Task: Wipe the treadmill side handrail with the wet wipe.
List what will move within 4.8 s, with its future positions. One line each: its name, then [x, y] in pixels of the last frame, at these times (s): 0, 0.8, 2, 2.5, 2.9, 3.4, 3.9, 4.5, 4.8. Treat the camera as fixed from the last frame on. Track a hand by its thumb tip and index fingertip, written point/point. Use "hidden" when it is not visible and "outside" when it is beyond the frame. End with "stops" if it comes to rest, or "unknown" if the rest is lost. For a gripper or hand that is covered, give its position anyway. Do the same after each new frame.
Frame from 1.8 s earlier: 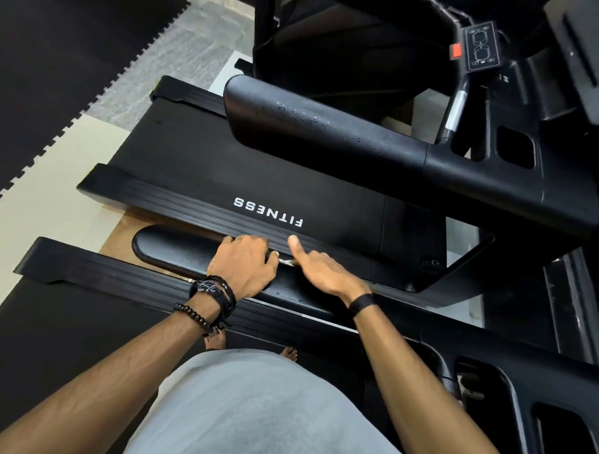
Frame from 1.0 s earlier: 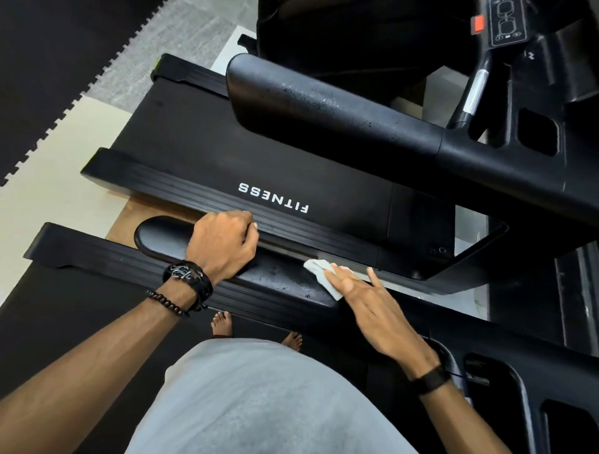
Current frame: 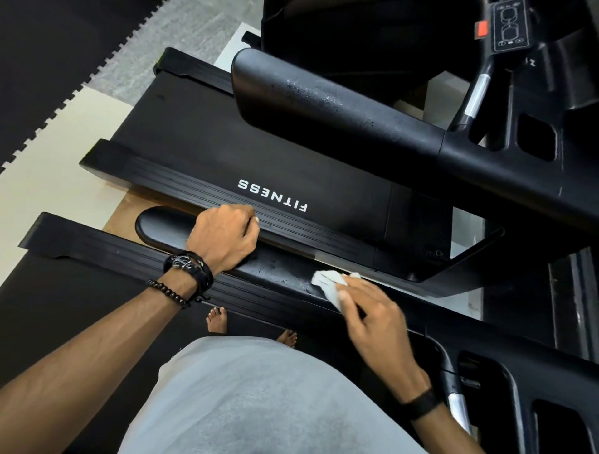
white wet wipe: [328, 285] [298, 272] [401, 309] [388, 309] [331, 303] [335, 303] [303, 278] [294, 292] [266, 269]
left hand: [252, 215]/[246, 227] [277, 237]/[266, 244] [284, 236]/[271, 243] [286, 233]/[272, 242] [287, 234]/[273, 243] [287, 237]/[273, 246] [269, 220]/[248, 235] [238, 212]/[224, 229] [237, 212]/[226, 228]
right hand: [341, 293]/[337, 285] [312, 273]/[301, 268] [411, 318]/[402, 310] [401, 312]/[391, 306] [354, 303]/[344, 300] [352, 304]/[341, 299] [328, 293]/[315, 284] [317, 289]/[306, 285] [287, 272]/[271, 267]

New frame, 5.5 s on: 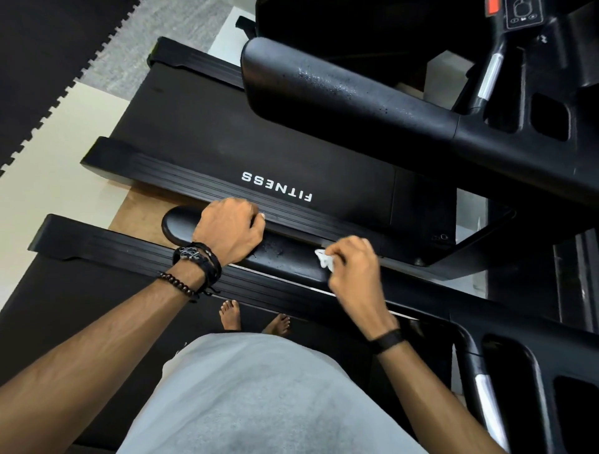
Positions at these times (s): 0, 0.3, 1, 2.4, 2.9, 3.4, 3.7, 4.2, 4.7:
white wet wipe: [325, 259] [326, 267] [301, 255] [303, 237] [307, 238] [299, 237] [272, 245] [283, 264] [292, 251]
left hand: [259, 208]/[247, 224] [257, 207]/[243, 226] [261, 206]/[250, 224] [257, 201]/[250, 219] [209, 193]/[201, 213] [221, 196]/[211, 215] [218, 195]/[206, 215] stops
right hand: [335, 261]/[321, 255] [340, 264]/[329, 262] [317, 260]/[310, 258] [311, 242]/[305, 241] [308, 243]/[304, 242] [296, 235]/[294, 239] [280, 243]/[273, 243] [294, 257]/[286, 254] [304, 246]/[294, 245]

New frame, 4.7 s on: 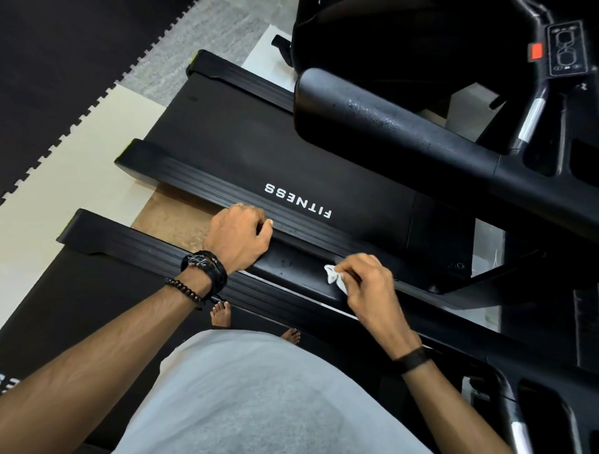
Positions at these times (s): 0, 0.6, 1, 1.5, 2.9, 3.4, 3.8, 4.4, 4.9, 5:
white wet wipe: [335, 277] [298, 272] [297, 264] [292, 271] [306, 260] [282, 246] [275, 247] [284, 269] [269, 248] [223, 232]
left hand: [267, 214]/[256, 232] [270, 216]/[256, 234] [269, 215]/[256, 233] [269, 213]/[257, 232] [267, 213]/[256, 231] [267, 208]/[252, 234] [258, 215]/[249, 236] [207, 191]/[222, 205] [204, 192]/[223, 206] [207, 191]/[229, 205]
right hand: [347, 272]/[338, 271] [312, 272]/[302, 271] [312, 267]/[301, 265] [312, 272]/[303, 271] [315, 252]/[302, 252] [299, 246]/[286, 245] [290, 247]/[278, 247] [292, 262]/[285, 264] [272, 239]/[261, 236] [241, 230]/[230, 229]

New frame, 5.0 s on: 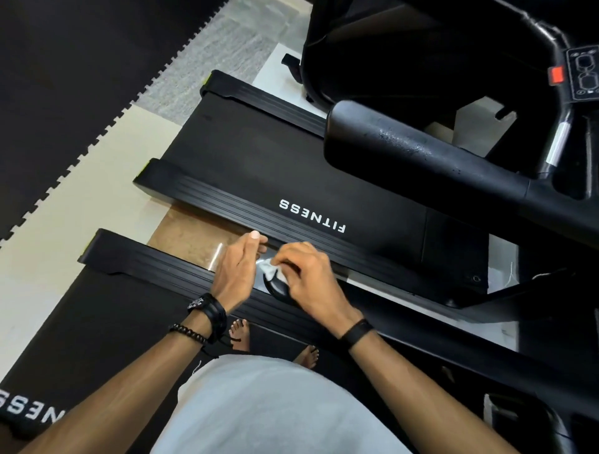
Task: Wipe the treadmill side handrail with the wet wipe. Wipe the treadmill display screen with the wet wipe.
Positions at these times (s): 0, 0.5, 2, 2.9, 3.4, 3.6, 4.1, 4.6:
white wet wipe: [269, 269] [295, 270] [336, 301] [330, 303] [301, 305] [280, 299] [269, 292] [267, 287]
left hand: [255, 230]/[270, 240] [280, 225]/[290, 227] [311, 269]/[315, 261] [322, 281]/[324, 286] [338, 297]/[332, 290] [337, 312]/[338, 296] stops
right hand: [286, 267]/[276, 266] [314, 276]/[300, 274] [352, 301]/[339, 299] [339, 325]/[338, 307] [294, 314]/[304, 313] [276, 301]/[285, 301] [274, 323]/[283, 286] [262, 332]/[278, 297]

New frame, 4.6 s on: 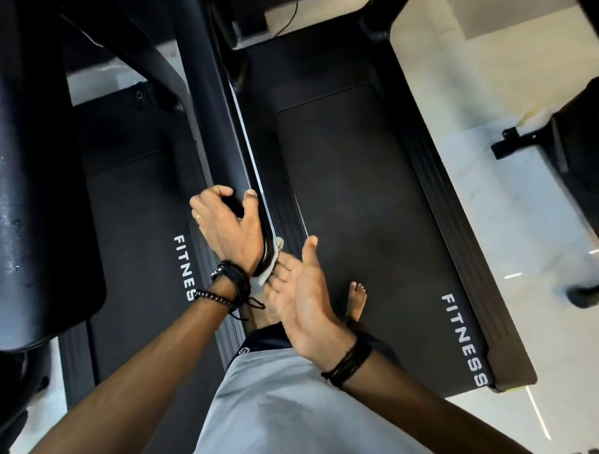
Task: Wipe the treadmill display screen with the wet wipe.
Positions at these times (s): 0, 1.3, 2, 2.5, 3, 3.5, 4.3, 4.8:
white wet wipe: [271, 263] [270, 195] [272, 212] [264, 186] [265, 190] [270, 204] [263, 184] [258, 176]
left hand: [248, 192]/[233, 196] [226, 178]/[227, 158] [222, 177]/[223, 158] [223, 178]/[224, 159] [227, 177]/[225, 160] [229, 172]/[224, 140] [231, 161]/[227, 143] [232, 123]/[225, 116]
right hand: [306, 239]/[272, 248] [284, 164]/[259, 217] [268, 207]/[271, 211] [262, 174]/[259, 183] [267, 188]/[260, 179] [268, 201]/[264, 195] [266, 187]/[259, 180] [257, 172]/[252, 165]

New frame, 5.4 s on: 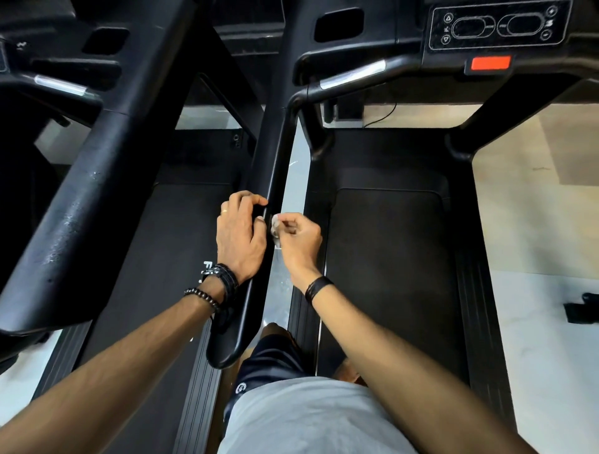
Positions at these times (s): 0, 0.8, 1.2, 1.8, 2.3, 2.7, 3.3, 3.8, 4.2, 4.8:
white wet wipe: [277, 232] [273, 234] [272, 236] [279, 229] [279, 240] [282, 224] [283, 202] [286, 203] stops
left hand: [256, 220]/[263, 204] [258, 218]/[262, 205] [259, 218]/[262, 205] [260, 219]/[263, 206] [259, 219]/[259, 190] [266, 187]/[266, 162] [270, 178]/[266, 163] stops
right hand: [277, 230]/[273, 224] [277, 232]/[273, 226] [276, 237]/[271, 230] [286, 232]/[279, 222] [282, 243]/[278, 236] [285, 228]/[280, 218] [284, 209]/[280, 201] [288, 202]/[284, 195] [285, 207]/[281, 202] [289, 208]/[285, 201]

